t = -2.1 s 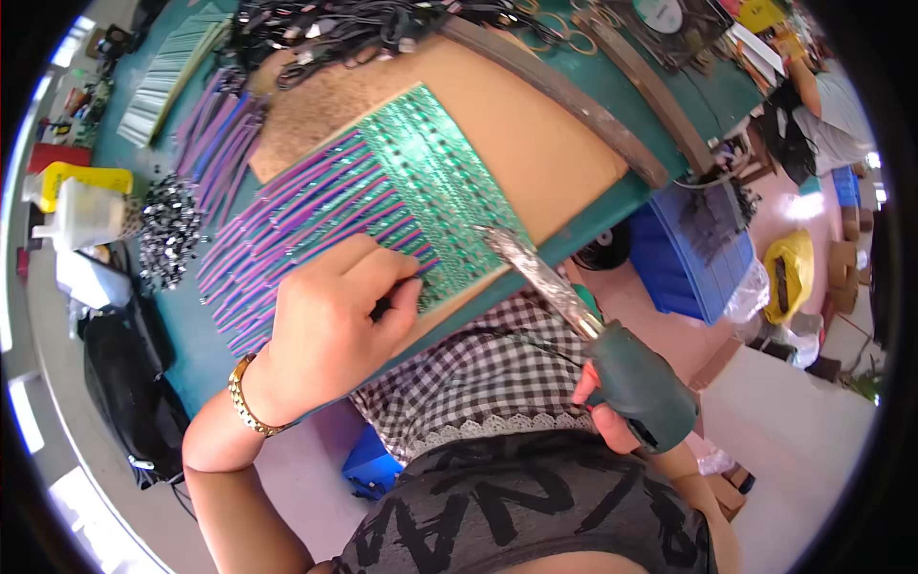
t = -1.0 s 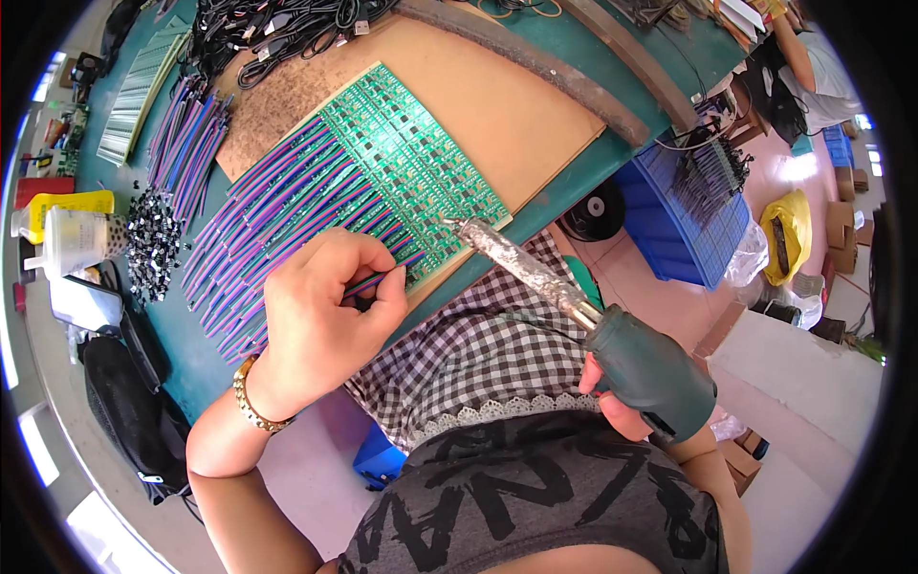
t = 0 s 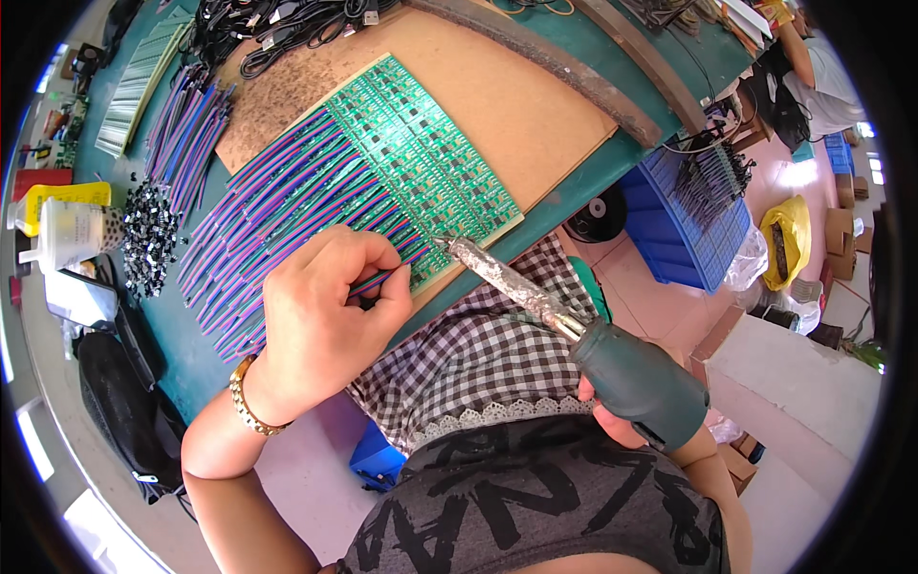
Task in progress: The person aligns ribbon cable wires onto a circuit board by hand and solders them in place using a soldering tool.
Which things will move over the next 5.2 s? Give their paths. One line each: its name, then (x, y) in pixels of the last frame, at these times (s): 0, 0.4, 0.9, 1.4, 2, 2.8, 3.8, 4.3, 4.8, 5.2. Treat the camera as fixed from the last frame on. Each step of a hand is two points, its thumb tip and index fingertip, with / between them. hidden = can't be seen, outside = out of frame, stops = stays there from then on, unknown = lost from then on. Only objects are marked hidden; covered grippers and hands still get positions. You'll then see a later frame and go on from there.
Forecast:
soldering gun with dark green handle: (594, 344) (584, 345) (588, 346) (593, 350) (634, 308) (622, 328) (592, 351) (598, 355) (610, 360) (602, 354)
left hand: (393, 267)/(383, 265) (387, 268)/(377, 263) (389, 269)/(379, 263) (394, 271)/(381, 263) (275, 182)/(266, 174) (407, 280)/(406, 271) stops
right hand: (572, 399)/(564, 362) (577, 402)/(574, 359) (579, 396)/(577, 355) (586, 384)/(584, 365) (611, 394)/(602, 338) (602, 377)/(606, 366) (578, 400)/(574, 368) (579, 412)/(580, 368) (586, 427)/(586, 387) (580, 393)/(579, 378)

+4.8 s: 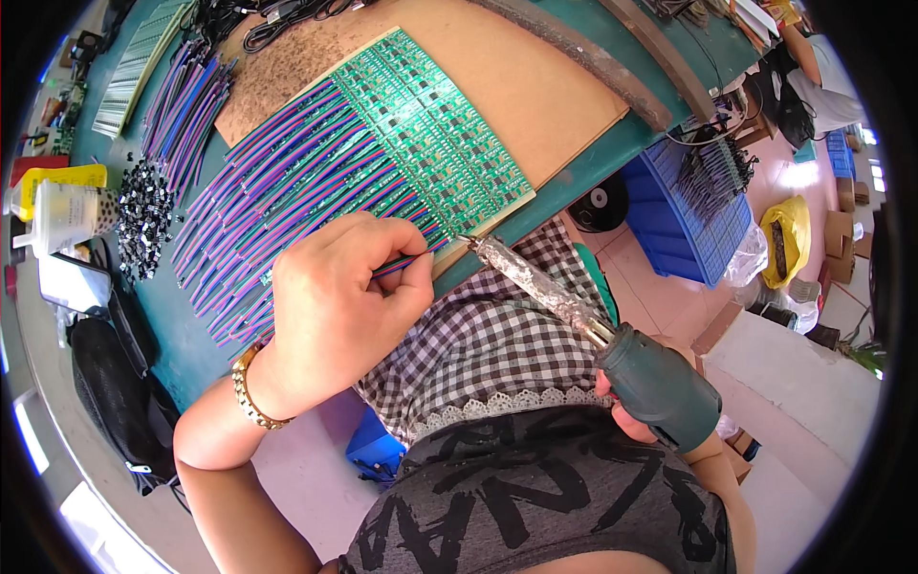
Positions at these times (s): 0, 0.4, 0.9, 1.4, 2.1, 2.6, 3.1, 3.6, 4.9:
soldering gun with dark green handle: (617, 349) (608, 343) (616, 340) (637, 333) (663, 287) (619, 177) (725, 69) (563, 88) (574, 188)
short multicolored ribbon wire: (393, 265) (394, 267) (396, 266) (396, 267) (385, 283) (373, 297) (373, 297) hidden hidden
short multicolored ribbon wire: hidden hidden hidden hidden hidden hidden (264, 81) (334, 103) (329, 111)
left hand: (411, 255)/(410, 252) (407, 258)/(406, 252) (407, 256)/(406, 253) (405, 255)/(406, 256) (387, 257)/(379, 239) (198, 123)/(197, 109) (288, 65)/(288, 66) (360, 79)/(348, 91) (353, 92)/(338, 97)
right hand: (592, 417)/(593, 376) (585, 382)/(584, 368) (591, 385)/(582, 359) (602, 395)/(595, 360) (629, 359)/(626, 304) (627, 264)/(598, 208) (728, 152)/(683, 105) (570, 182)/(565, 159) (558, 248)/(570, 234)

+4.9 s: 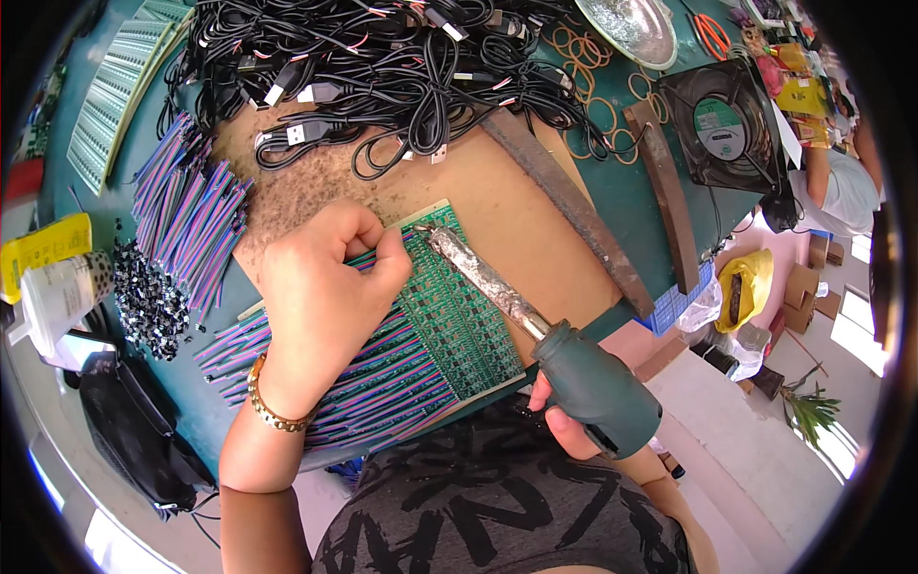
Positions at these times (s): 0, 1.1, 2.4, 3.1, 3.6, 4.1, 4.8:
soldering gun with dark green handle: (556, 344) (557, 349) (594, 330) (548, 351) (558, 355) (551, 354) (544, 357)
short multicolored ribbon wire: hidden hidden (378, 256) (367, 269) (360, 276) stops
left hand: (386, 237)/(371, 245) (387, 237)/(372, 248) (363, 246)/(344, 255) unknown
right hand: (533, 404)/(543, 372) (527, 413)/(540, 389) (566, 415)/(557, 356) (528, 411)/(534, 376) (529, 416)/(539, 394) (524, 414)/(534, 394) (520, 418)/(532, 400)

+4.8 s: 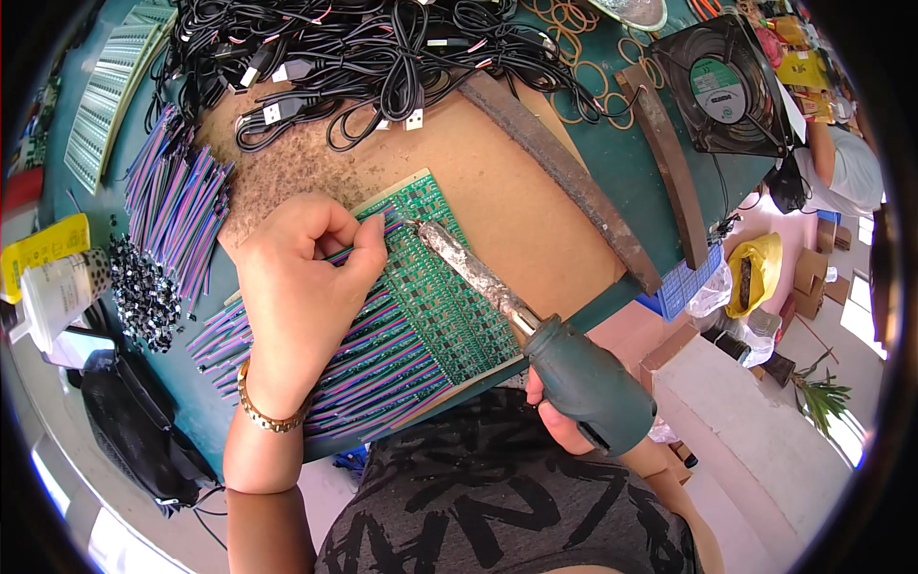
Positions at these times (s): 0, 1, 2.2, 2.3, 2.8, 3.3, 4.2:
soldering gun with dark green handle: (545, 339) (552, 339) (598, 306) (595, 311) (574, 316) (580, 310) (572, 313)
short multicolored ribbon wire: hidden hidden hidden hidden (335, 267) (330, 261) (363, 268)
right hand: (521, 405)/(534, 385) (525, 402)/(538, 382) (561, 370)/(558, 348) (558, 380)/(558, 338) (555, 366)/(554, 345) (558, 372)/(551, 333) (541, 380)/(545, 331)

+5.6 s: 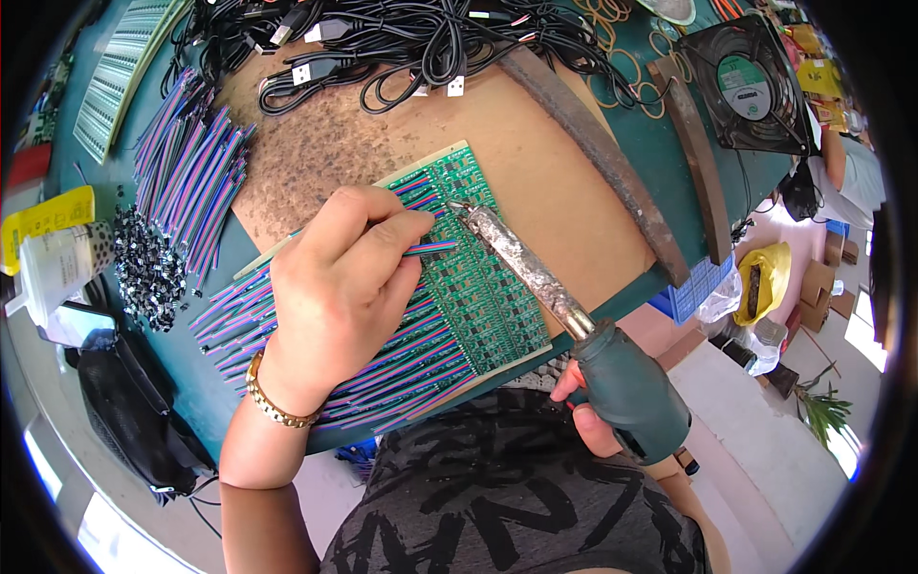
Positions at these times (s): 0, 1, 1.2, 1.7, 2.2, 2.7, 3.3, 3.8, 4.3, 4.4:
soldering gun with dark green handle: (597, 343) (593, 346) (588, 344) (590, 344) (596, 348) (623, 327) (608, 336) (603, 345) (588, 350) (587, 350)
left hand: (401, 253)/(420, 223) (401, 252)/(421, 225) (401, 251)/(422, 226) (399, 251)/(421, 226) (399, 250)/(420, 226) (398, 254)/(420, 225) (412, 236)/(409, 239) (419, 222)/(399, 243) stops
right hand: (559, 406)/(571, 371) (558, 407)/(567, 383) (565, 407)/(560, 390) (572, 399)/(558, 387) (563, 403)/(566, 377) (583, 415)/(581, 346) (572, 415)/(571, 361) (572, 408)/(571, 369) (566, 407)/(557, 394) (567, 408)/(556, 394)

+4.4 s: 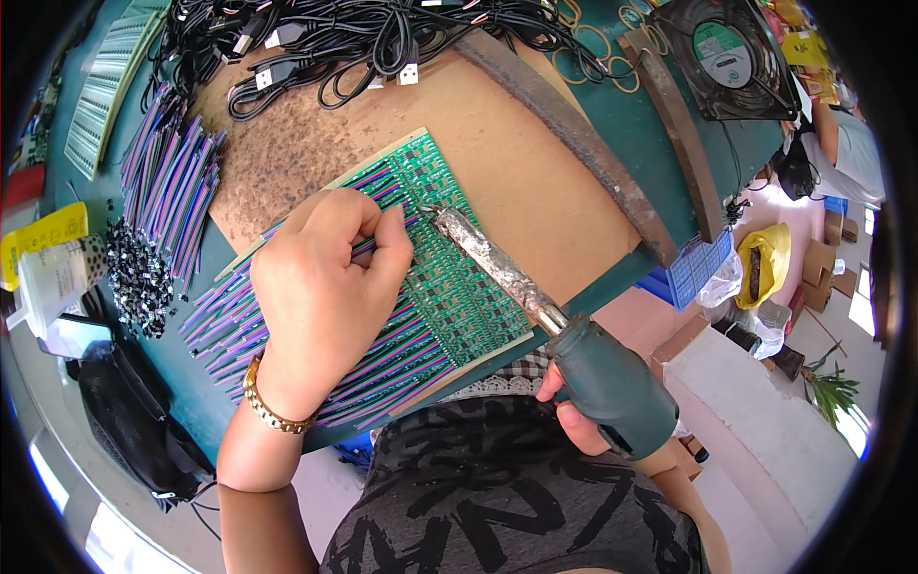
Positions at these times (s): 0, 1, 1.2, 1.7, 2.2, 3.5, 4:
right hand: (550, 399)/(541, 385) (546, 398)/(556, 374) (543, 398)/(556, 369) (551, 410)/(560, 381) (548, 406)/(560, 380) (542, 408)/(555, 386) (546, 412)/(558, 374)

